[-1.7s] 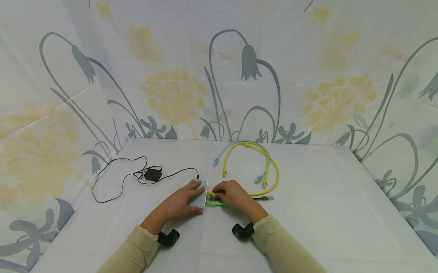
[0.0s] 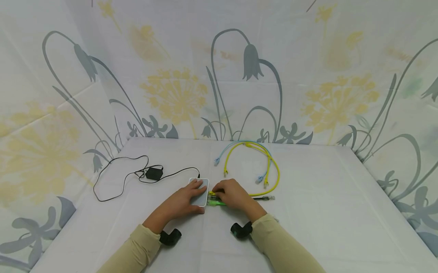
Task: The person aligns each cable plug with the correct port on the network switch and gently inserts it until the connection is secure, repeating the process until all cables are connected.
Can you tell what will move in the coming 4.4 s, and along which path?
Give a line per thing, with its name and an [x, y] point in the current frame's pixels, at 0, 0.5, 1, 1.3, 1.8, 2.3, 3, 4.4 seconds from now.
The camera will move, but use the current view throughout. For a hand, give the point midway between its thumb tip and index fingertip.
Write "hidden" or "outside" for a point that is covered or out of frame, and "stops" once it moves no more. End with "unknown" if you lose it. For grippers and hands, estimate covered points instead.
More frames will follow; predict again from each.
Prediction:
right hand: [215, 192] [215, 192] [217, 193] [218, 194] [224, 193] [230, 188] [242, 180] [267, 176]

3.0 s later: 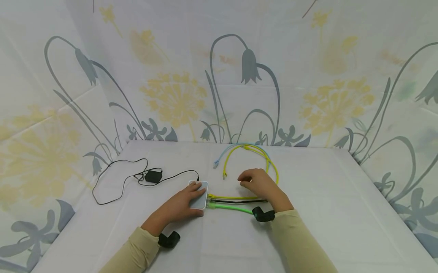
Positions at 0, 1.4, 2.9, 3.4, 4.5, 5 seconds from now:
right hand: [241, 182] [265, 178] [265, 183] [264, 186] [249, 183] [246, 183]

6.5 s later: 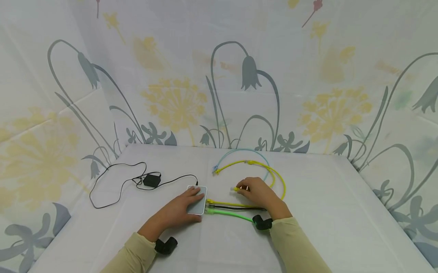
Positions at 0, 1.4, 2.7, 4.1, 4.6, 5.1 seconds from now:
right hand: [238, 190] [233, 194] [224, 197] [218, 196] stops

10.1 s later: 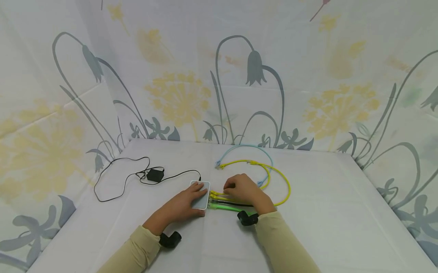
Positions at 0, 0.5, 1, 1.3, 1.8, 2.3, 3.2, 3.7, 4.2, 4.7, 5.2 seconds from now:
light blue ethernet cable: [256, 146] [256, 146] [256, 146] [256, 146] [256, 146] [256, 146] [257, 147] [256, 147] [260, 148] [266, 152] [267, 158]
right hand: [226, 191] [231, 187] [236, 183] [242, 180] [250, 178] [256, 179] [261, 183] [260, 183] [255, 182] [247, 181] [241, 182]

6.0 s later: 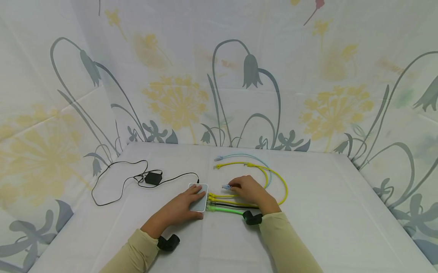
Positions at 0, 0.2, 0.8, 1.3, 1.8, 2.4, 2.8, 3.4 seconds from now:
right hand: [231, 187] [230, 188] [225, 190] [223, 189] [219, 191] stops

